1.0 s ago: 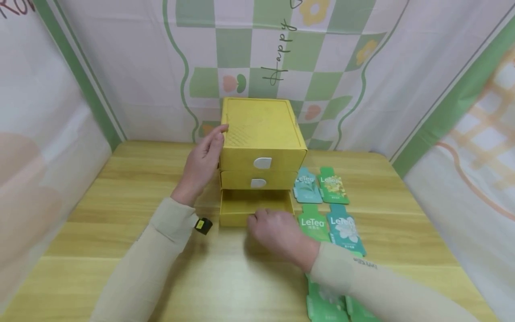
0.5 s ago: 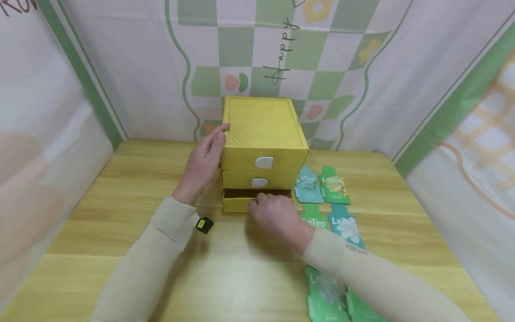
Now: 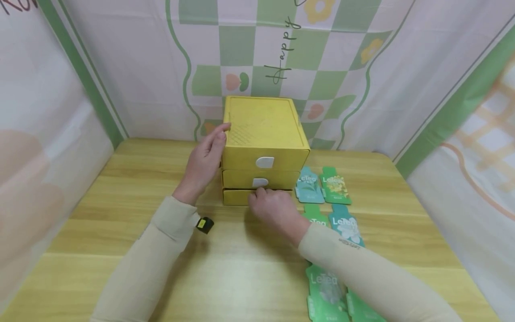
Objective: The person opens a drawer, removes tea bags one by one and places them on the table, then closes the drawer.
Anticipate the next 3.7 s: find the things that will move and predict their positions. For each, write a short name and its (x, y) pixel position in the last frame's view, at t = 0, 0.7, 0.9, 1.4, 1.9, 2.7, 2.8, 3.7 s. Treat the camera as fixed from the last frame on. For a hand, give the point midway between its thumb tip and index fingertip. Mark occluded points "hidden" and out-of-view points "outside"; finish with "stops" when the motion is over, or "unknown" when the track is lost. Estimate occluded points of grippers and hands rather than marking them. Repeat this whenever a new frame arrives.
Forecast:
right hand: (273, 200) (273, 199) (273, 199) (273, 198) (299, 151) (313, 138) stops

